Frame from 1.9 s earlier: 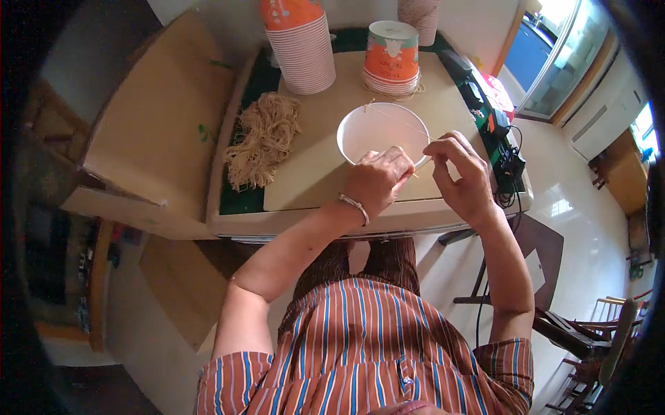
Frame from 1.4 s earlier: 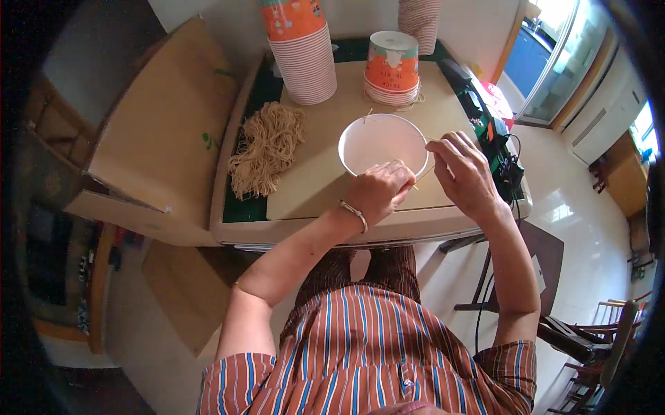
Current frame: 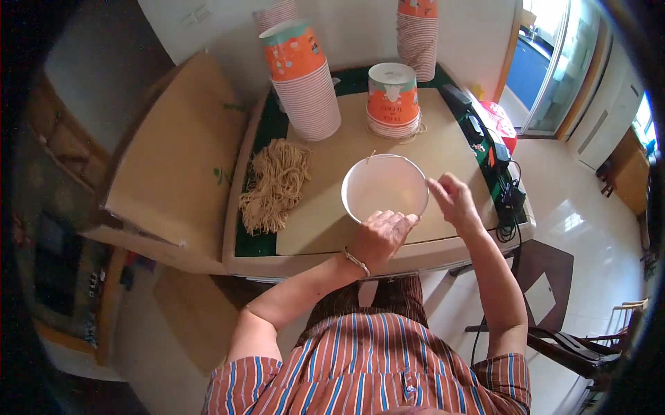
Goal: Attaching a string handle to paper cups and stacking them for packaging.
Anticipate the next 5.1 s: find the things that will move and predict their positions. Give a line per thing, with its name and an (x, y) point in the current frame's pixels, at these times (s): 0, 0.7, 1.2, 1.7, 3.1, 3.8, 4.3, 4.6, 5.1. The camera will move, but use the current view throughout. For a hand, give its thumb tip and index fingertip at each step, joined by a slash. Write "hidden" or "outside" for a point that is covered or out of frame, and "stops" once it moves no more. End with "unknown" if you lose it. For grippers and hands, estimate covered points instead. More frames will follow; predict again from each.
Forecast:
orange paper cup with string handle: (384, 190) (384, 207) (386, 206) (386, 205) (402, 195) (413, 191) (432, 165) (441, 126) (433, 50)
left hand: (405, 230)/(414, 218) (378, 179)/(379, 164) (375, 186)/(377, 172) (372, 176)/(369, 161) (385, 172)/(378, 173) (383, 169)/(377, 168) (402, 147)/(397, 144) (411, 106)/(406, 104) (399, 50)/(394, 47)
right hand: (426, 184)/(439, 196) (420, 199)/(426, 205) (419, 198)/(426, 209) (421, 199)/(429, 207) (442, 190)/(447, 202) (446, 192)/(454, 194) (466, 165)/(473, 164) (476, 127)/(483, 126) (470, 60)/(476, 59)

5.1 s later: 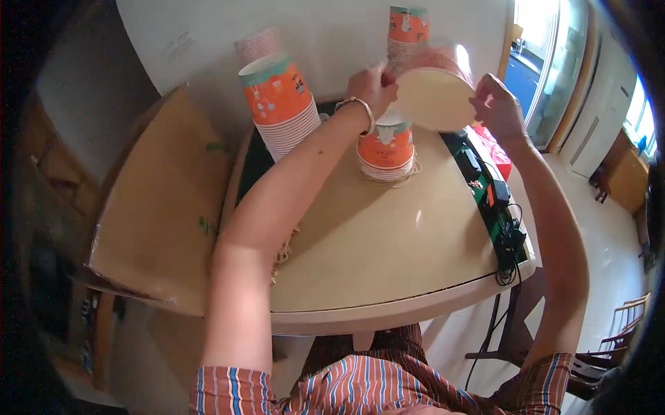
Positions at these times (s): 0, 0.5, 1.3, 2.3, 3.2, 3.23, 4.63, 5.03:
orange paper cup with string handle: (434, 89) (389, 70) (386, 90) (386, 121) (385, 132) stops
left hand: (395, 88)/(389, 84) (359, 98)/(352, 94) (355, 118)/(351, 111) (359, 148)/(359, 142) (349, 177)/(348, 169) (353, 179)/(353, 170) (306, 97)/(296, 74) (258, 72)/(251, 65)
right hand: (473, 97)/(479, 96) (424, 98)/(424, 96) (418, 120)/(419, 113) (416, 146)/(416, 141) (419, 200)/(411, 191) (420, 204)/(413, 196) (408, 227)/(406, 221) (408, 225)/(407, 222)

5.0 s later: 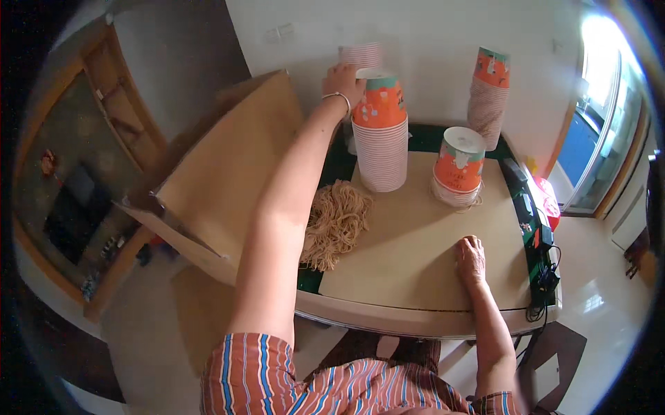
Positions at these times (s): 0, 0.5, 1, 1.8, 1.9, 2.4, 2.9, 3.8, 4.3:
small bunch of nested orange paper cups: (377, 100) (378, 103) (380, 103) (379, 103) (381, 101) (372, 71) (360, 36) (403, 238) (401, 248)
left hand: (363, 79)/(356, 70) (386, 76)/(359, 61) (391, 82)/(369, 78) (394, 82)/(358, 64) (394, 78)/(357, 62) (383, 42)/(349, 35) (351, 8)/(318, 7) (364, 226)/(376, 224) (353, 244)/(368, 236)
right hand: (461, 249)/(461, 246) (461, 253)/(460, 246) (461, 257)/(460, 247) (460, 252)/(460, 248) (461, 253)/(460, 248) (461, 252)/(460, 247) (459, 255)/(458, 247) (424, 255)/(417, 250) (426, 269)/(419, 270)

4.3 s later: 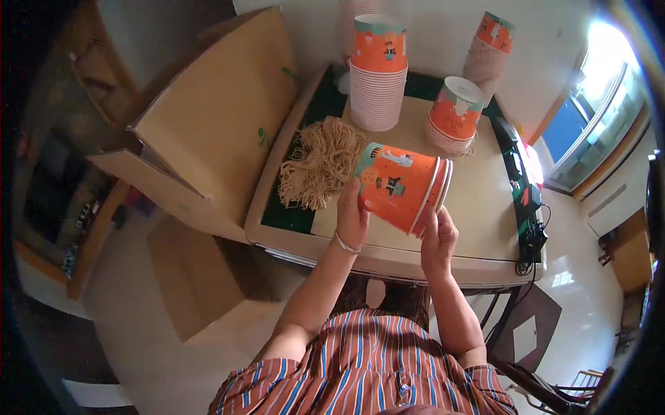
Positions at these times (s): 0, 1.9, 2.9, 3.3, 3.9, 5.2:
small bunch of nested orange paper cups: (400, 188) (378, 161) (370, 178) (373, 183) (374, 176) (303, 181)
left hand: (351, 181)/(365, 174) (334, 173)/(352, 160) (324, 183)/(354, 168) (333, 187)/(352, 174) (340, 177)/(359, 165) (257, 205)/(277, 179)
right hand: (430, 209)/(421, 211) (409, 183)/(419, 190) (394, 198)/(400, 206) (394, 184)/(397, 188) (406, 170)/(408, 171) (388, 146)/(388, 137)

